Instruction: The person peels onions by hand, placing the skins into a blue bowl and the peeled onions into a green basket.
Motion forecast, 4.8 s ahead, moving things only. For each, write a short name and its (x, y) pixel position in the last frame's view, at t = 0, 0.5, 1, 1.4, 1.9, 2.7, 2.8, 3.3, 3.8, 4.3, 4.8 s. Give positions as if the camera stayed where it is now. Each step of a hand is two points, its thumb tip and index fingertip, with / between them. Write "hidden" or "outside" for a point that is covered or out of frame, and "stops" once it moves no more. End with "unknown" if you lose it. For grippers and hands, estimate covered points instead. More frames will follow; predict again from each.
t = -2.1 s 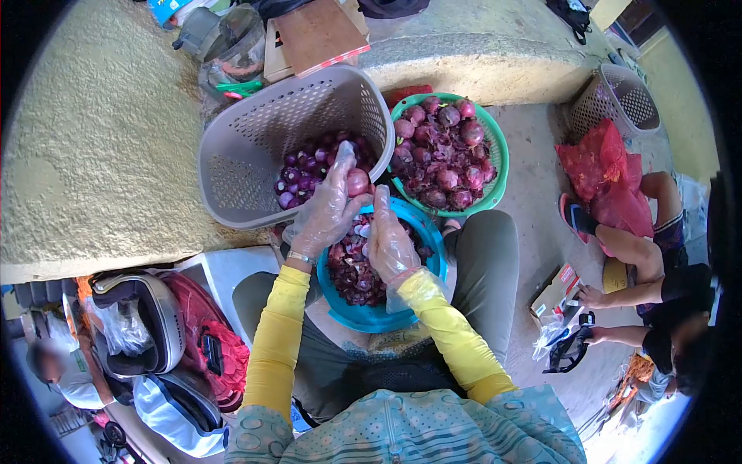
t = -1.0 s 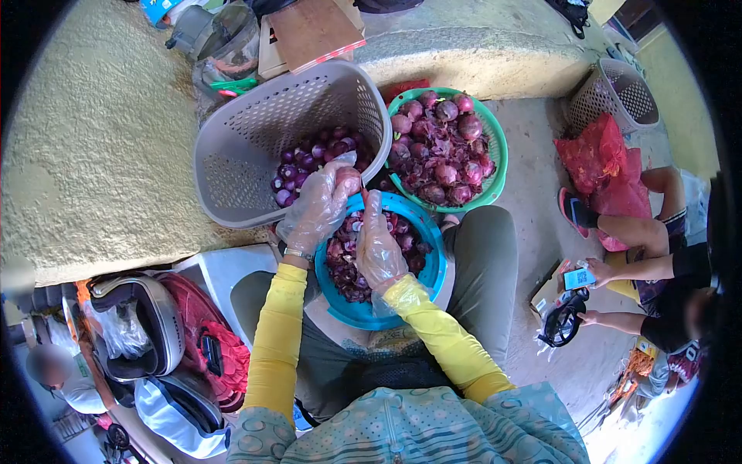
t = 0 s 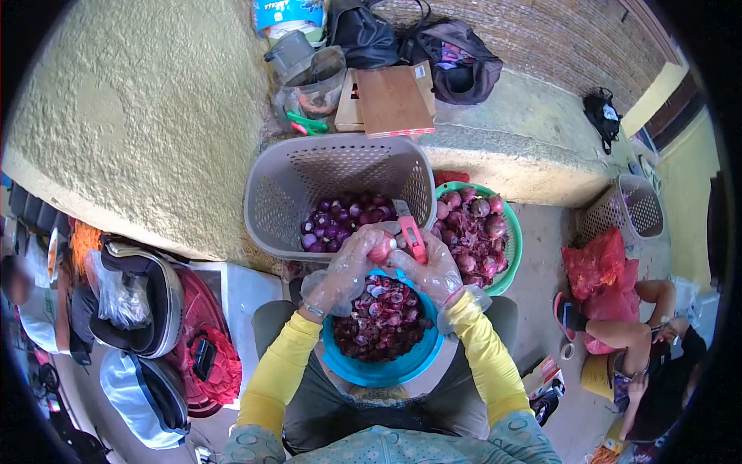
red onion: (380, 247) (377, 241) (352, 222) (356, 223) (358, 226) (356, 225) (356, 225) (361, 222) (372, 231) (374, 235) (376, 236)
pink utility knife: (410, 233) (417, 236) (402, 273) (410, 246) (409, 225) (412, 223) (411, 222) (409, 242) (408, 239) (400, 233) (398, 233)
left hand: (374, 229)/(390, 236) (370, 224)/(391, 223) (337, 207)/(357, 200) (343, 206)/(362, 198) (351, 212)/(365, 199) (343, 204)/(364, 198) (344, 204)/(364, 198) (348, 204)/(368, 195) (371, 212)/(387, 207) (367, 211)/(389, 216) (384, 242)/(385, 211)
right hand: (390, 255)/(397, 243) (397, 261)/(398, 245) (408, 279)/(396, 283) (408, 261)/(401, 230) (416, 240)/(402, 224) (417, 233)/(405, 228) (417, 233)/(405, 228) (413, 235)/(399, 226) (385, 260)/(404, 246) (375, 248)/(402, 233) (375, 248)/(398, 229)

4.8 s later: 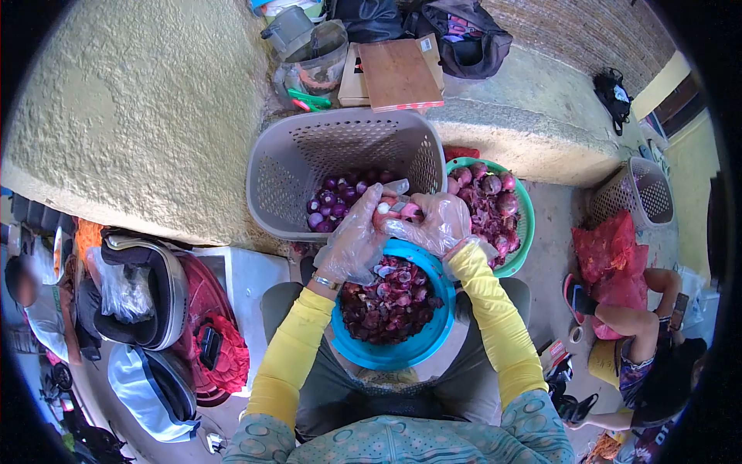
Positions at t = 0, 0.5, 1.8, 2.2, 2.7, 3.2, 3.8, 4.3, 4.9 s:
pink utility knife: (408, 211) (408, 219) (412, 212) (408, 222) (414, 213) (412, 221) (405, 245) (412, 223) (417, 216)
left hand: (393, 221)/(394, 188) (380, 192)/(398, 200) (375, 195)/(398, 199) (373, 189)/(393, 191) (380, 193)/(398, 195) (378, 193)/(397, 196) (382, 194)/(394, 192) (393, 209)/(397, 196) (388, 201)/(403, 197)
right hand: (384, 227)/(408, 207) (385, 230)/(405, 217) (395, 220)/(406, 206) (391, 234)/(401, 219) (392, 225)/(411, 211) (395, 228)/(401, 211) (388, 269)/(408, 250) (389, 255)/(411, 228) (399, 230)/(411, 215)

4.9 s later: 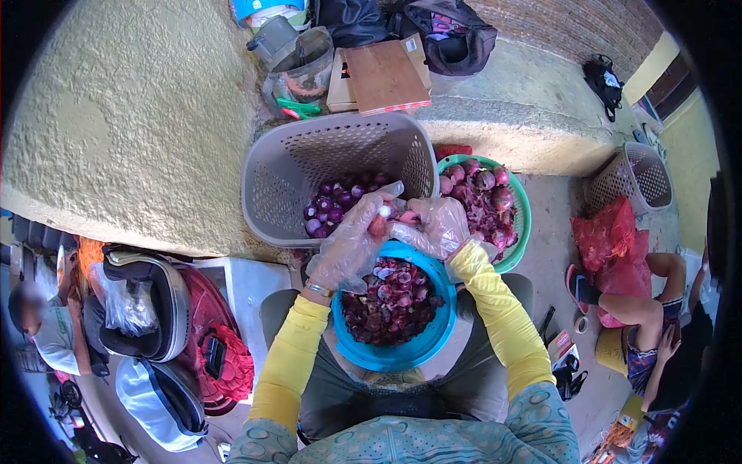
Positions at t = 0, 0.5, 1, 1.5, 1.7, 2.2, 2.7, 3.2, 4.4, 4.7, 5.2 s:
red onion: (381, 220) (385, 219) (366, 210) (369, 213) (366, 210) (375, 217) (376, 218) (377, 218) (378, 219) (367, 207) (365, 209)
pink utility knife: (408, 217) (407, 223) (398, 254) (400, 235) (404, 222) (402, 213) (403, 214) (404, 217) (406, 218) (398, 247) (397, 257)
left hand: (378, 203)/(393, 198) (381, 208)/(390, 194) (355, 191)/(375, 182) (376, 211)/(373, 190) (393, 219)/(375, 192) (389, 227)/(384, 194) (386, 223)/(389, 198) (372, 200)/(388, 198) (372, 202)/(388, 196) (369, 194)/(378, 193) (349, 187)/(374, 186)
right hand: (390, 232)/(403, 216) (390, 236)/(402, 223) (377, 279)/(393, 263) (384, 270)/(405, 242) (383, 257)/(407, 232) (381, 233)/(405, 218) (382, 229)/(404, 220) (386, 226)/(401, 228) (389, 227)/(401, 222) (387, 260)/(403, 249) (394, 292)/(405, 261)

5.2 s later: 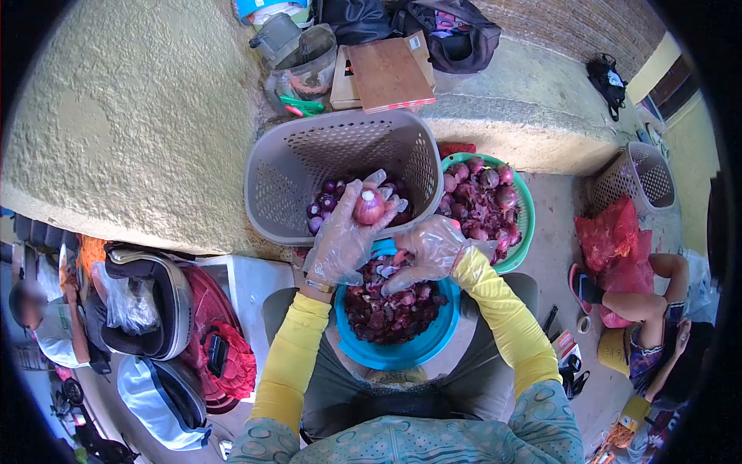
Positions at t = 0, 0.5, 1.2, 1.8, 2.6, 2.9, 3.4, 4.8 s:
red onion: (369, 206) (384, 216) stops
pink utility knife: (401, 255) (411, 216) (405, 232) (407, 229) (412, 213) (411, 216) (405, 235) (407, 218)
left hand: (353, 184)/(378, 184) (373, 195)/(395, 193) (366, 190)/(398, 191) (377, 199)/(391, 189) (375, 198)/(396, 189) (373, 194)/(396, 193) (363, 188)/(390, 188) (370, 195)/(385, 198)
right hand: (397, 290)/(409, 260) (389, 241)/(406, 212) (388, 249)/(407, 231) (389, 253)/(404, 230) (390, 238)/(403, 209) (388, 237)/(402, 211) (391, 247)/(411, 232) (389, 237)/(408, 221)

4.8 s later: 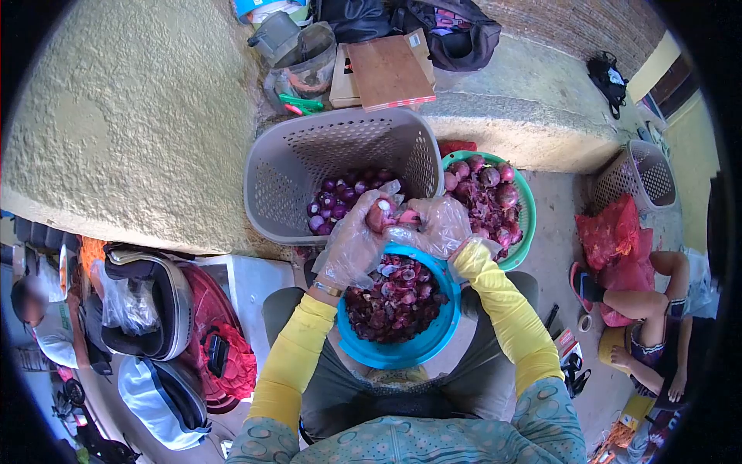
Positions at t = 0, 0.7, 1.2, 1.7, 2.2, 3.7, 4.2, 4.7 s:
red onion: (381, 215) (385, 216) (367, 207) (366, 208) (384, 216) stops
pink utility knife: (407, 217) (406, 221) (398, 262) (399, 252) (410, 218) (409, 207) (409, 209) (406, 220)
left hand: (369, 194)/(385, 196) (372, 191)/(392, 190) (356, 189)/(374, 182) (345, 182)/(373, 183) (366, 189)/(401, 194) (369, 190)/(393, 182) (383, 198)/(392, 184) (369, 198)/(391, 189)
right hand: (389, 236)/(408, 220) (391, 234)/(410, 221) (387, 282)/(406, 261) (391, 282)/(406, 256) (388, 247)/(401, 209) (389, 228)/(412, 212) (390, 223)/(409, 216) (391, 233)/(404, 228)

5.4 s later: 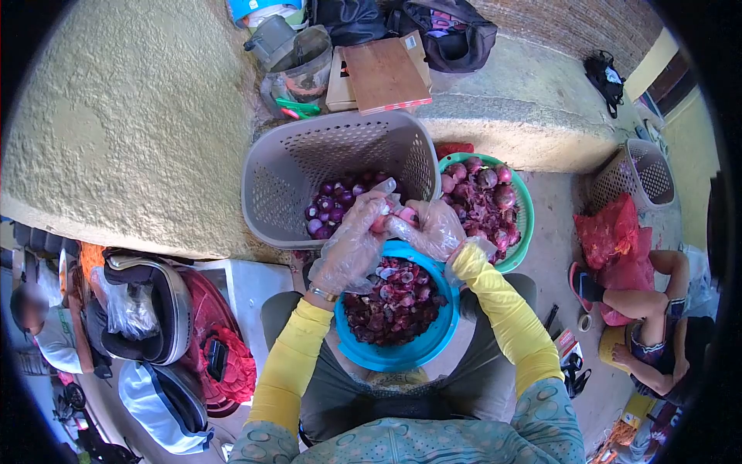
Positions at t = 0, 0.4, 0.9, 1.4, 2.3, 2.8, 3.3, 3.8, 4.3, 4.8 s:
red onion: (381, 219) (382, 220) (368, 211) (372, 215) (381, 221) (374, 220) (367, 216) (382, 223) stops
pink utility knife: (407, 215) (406, 219) (396, 260) (394, 258) (404, 222) (396, 246) (394, 271) (406, 217) (406, 222) (403, 225)
left hand: (370, 200)/(386, 194) (373, 200)/(390, 188) (347, 189)/(373, 190) (353, 192)/(378, 191) (362, 198)/(392, 194) (353, 195)/(383, 194) (349, 189)/(377, 192) (374, 201)/(400, 205) stops
right hand: (387, 227)/(402, 217) (389, 228)/(398, 227) (386, 279)/(404, 263) (387, 291)/(400, 262) (385, 243)/(402, 224) (383, 258)/(399, 242) (389, 297)/(402, 270) (386, 250)/(409, 222) (386, 252)/(408, 226) (385, 240)/(408, 230)

